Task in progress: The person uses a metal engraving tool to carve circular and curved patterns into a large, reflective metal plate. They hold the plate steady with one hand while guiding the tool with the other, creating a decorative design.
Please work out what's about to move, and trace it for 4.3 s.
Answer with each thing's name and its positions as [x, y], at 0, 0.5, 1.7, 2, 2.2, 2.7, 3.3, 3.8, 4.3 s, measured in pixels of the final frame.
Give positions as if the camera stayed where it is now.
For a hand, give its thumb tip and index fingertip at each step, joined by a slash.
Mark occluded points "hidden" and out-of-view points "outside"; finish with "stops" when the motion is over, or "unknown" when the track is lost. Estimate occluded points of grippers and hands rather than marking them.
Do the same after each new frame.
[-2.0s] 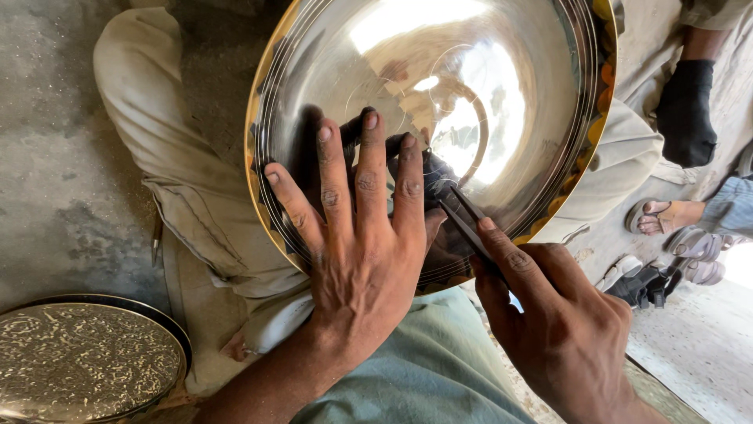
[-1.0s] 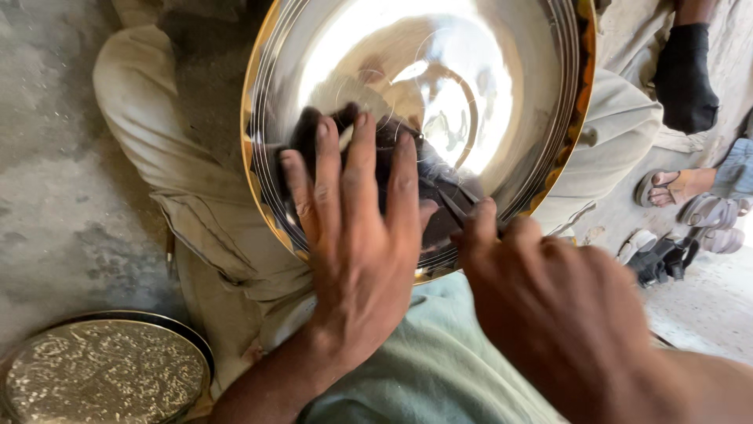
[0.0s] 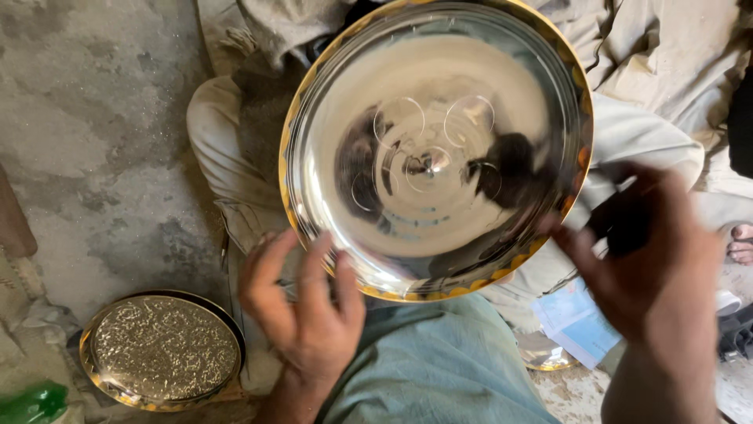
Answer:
large shiny metal plate with gold rim: [437, 147] [437, 141] [433, 143] [423, 144] [422, 141] [392, 144] [378, 158] [370, 156] [433, 150]
dark metal two-pronged engraving compass: [624, 218] [456, 247] [451, 240] [442, 223] [423, 222] [472, 235] [459, 228] [519, 246] [460, 244]
left hand: [346, 248]/[320, 231] [428, 235]/[381, 184] [422, 233]/[378, 187] [350, 204]/[304, 165] [343, 188]/[310, 140] [329, 185]/[302, 141] [324, 185]/[291, 135] [329, 205]/[315, 171] [437, 235]/[390, 187]
right hand: [555, 224]/[613, 176] [468, 288]/[465, 243] [456, 284]/[460, 230] [467, 274]/[460, 213] [442, 280]/[433, 225] [525, 268]/[480, 246] [495, 258]/[498, 243] [538, 295]/[500, 225] [478, 283]/[466, 241]

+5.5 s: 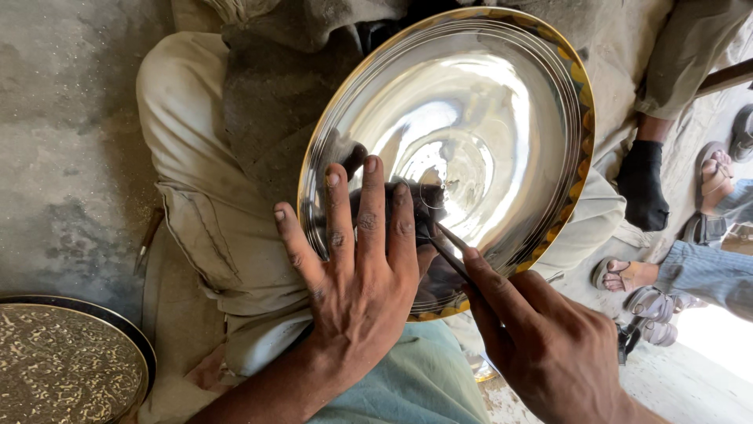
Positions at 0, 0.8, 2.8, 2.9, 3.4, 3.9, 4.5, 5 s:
large shiny metal plate with gold rim: [446, 163] [448, 165] [491, 123] [487, 122] [494, 140] [493, 138] [505, 138] [509, 134]
dark metal two-pronged engraving compass: [462, 257] [457, 254] [603, 172] [604, 172] [635, 163] [510, 287] [490, 282] [484, 276]
left hand: [431, 248]/[397, 197] [374, 207]/[359, 157] outside outside [372, 181]/[335, 162] [353, 185]/[338, 183] [355, 182]/[344, 177] [356, 183]/[345, 178]
right hand: [472, 300]/[470, 250] [449, 293]/[463, 238] [604, 148]/[642, 146] [605, 150]/[641, 143] [612, 150]/[652, 159] [516, 299]/[527, 269] [493, 306]/[505, 271] [485, 306]/[490, 267]

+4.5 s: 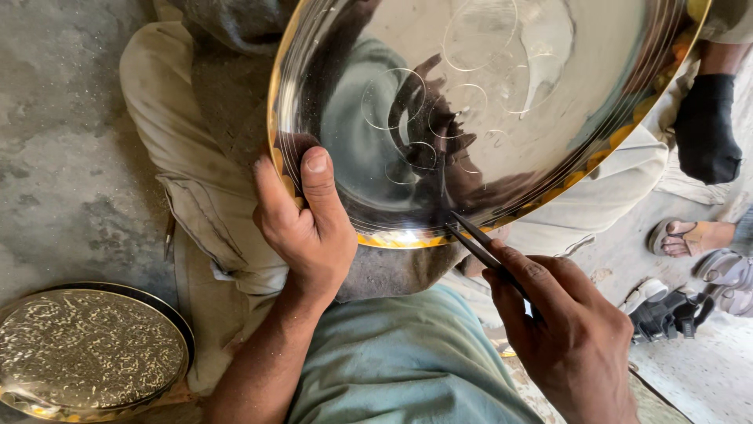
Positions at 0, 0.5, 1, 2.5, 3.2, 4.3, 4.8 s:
large shiny metal plate with gold rim: [482, 82] [486, 77] [512, 93] [472, 76] [468, 82] [477, 60] [468, 65]
dark metal two-pronged engraving compass: [487, 252] [480, 246] [464, 227] [469, 228] [450, 212] [465, 216] [472, 217]
left hand: [314, 153]/[309, 149] [314, 154]/[310, 151] [317, 183]/[297, 171] [313, 166]/[303, 152] [318, 168]/[309, 157] [323, 161]/[315, 136] [320, 157]/[305, 124]
right hand: [492, 279]/[502, 240] [482, 278]/[485, 236] [478, 276]/[472, 218] [470, 261]/[481, 228] [453, 242]/[472, 219] [518, 262]/[531, 258] [513, 250]/[458, 215]

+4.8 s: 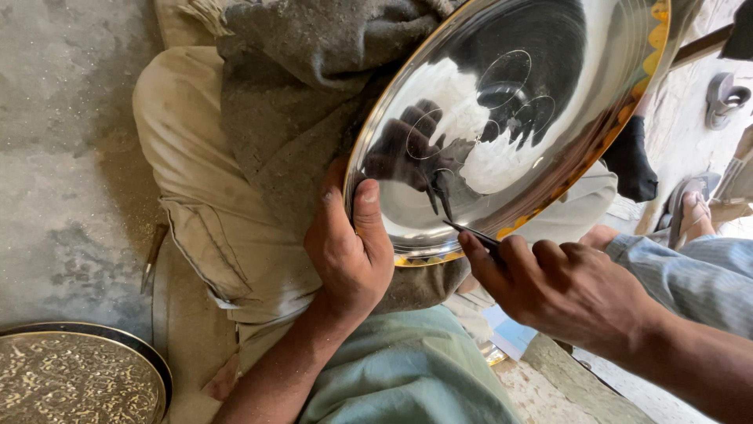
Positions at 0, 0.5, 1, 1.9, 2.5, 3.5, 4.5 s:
large shiny metal plate with gold rim: [506, 115] [501, 123] [484, 115] [494, 94] [512, 100] [483, 103] [506, 99]
dark metal two-pronged engraving compass: [480, 238] [460, 233] [578, 202] [512, 254] [497, 257] [480, 243] [489, 234]
left hand: [369, 186]/[353, 156] [367, 188]/[354, 167] [361, 192]/[344, 178] [370, 161]/[354, 147] [377, 164]/[368, 161] [366, 170]/[356, 162] [378, 167]/[362, 161]
right hand: [517, 266]/[469, 236] [487, 269]/[491, 254] [516, 209]/[554, 199] [498, 277]/[525, 233] [489, 276]/[506, 238] [490, 276]/[491, 237] [499, 260]/[486, 221]

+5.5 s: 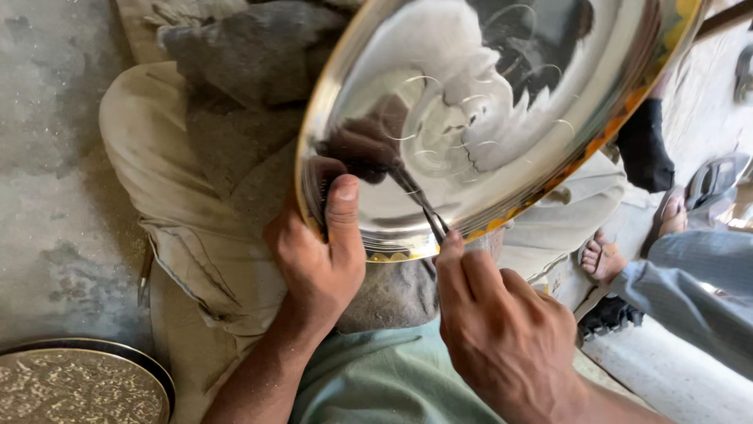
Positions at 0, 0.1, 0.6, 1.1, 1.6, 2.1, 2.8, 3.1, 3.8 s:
large shiny metal plate with gold rim: [494, 100] [499, 93] [512, 92] [503, 95] [491, 114] [490, 116] [485, 115] [483, 123] [487, 116]
dark metal two-pronged engraving compass: [441, 231] [455, 245] [464, 232] [484, 240] [469, 250] [468, 248] [456, 243] [453, 235] [459, 232]
right hand: [454, 272]/[453, 238] [468, 277]/[452, 245] [509, 248]/[522, 248] [509, 271]/[503, 229] [471, 271]/[479, 240] [465, 273]/[470, 235] [460, 276]/[477, 254] [468, 238]/[483, 259] [474, 273]/[478, 256]

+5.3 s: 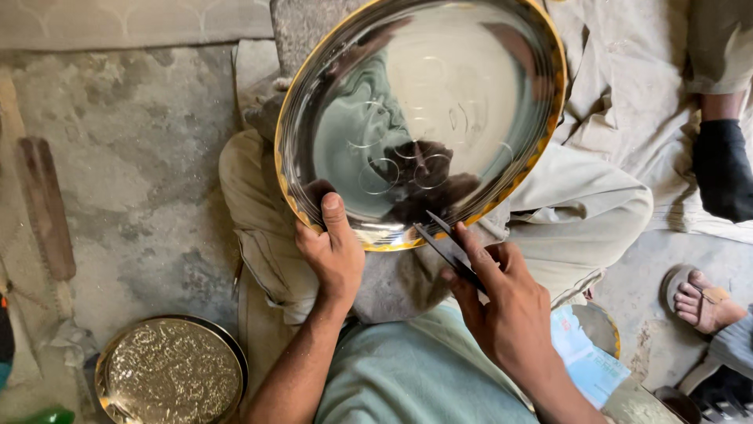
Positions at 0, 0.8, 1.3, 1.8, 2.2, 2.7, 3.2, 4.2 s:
large shiny metal plate with gold rim: [420, 120] [422, 126] [415, 140] [416, 142] [415, 142] [420, 141] [423, 136] [420, 132]
dark metal two-pronged engraving compass: [456, 252] [433, 254] [437, 261] [431, 258] [424, 245] [422, 242] [417, 241] [431, 247]
left hand: [332, 197]/[334, 195] [335, 207]/[335, 203] [334, 214]/[335, 206] [332, 221]/[329, 211] [332, 221]/[323, 207] [333, 217]/[320, 199] [336, 215]/[337, 209] [338, 209]/[343, 206]
right hand: [450, 277]/[460, 228] [439, 281]/[434, 241] [440, 293]/[439, 249] [441, 291]/[435, 251] [439, 279]/[428, 239] [448, 268]/[426, 231] [420, 264]/[434, 234] [467, 285]/[426, 258]

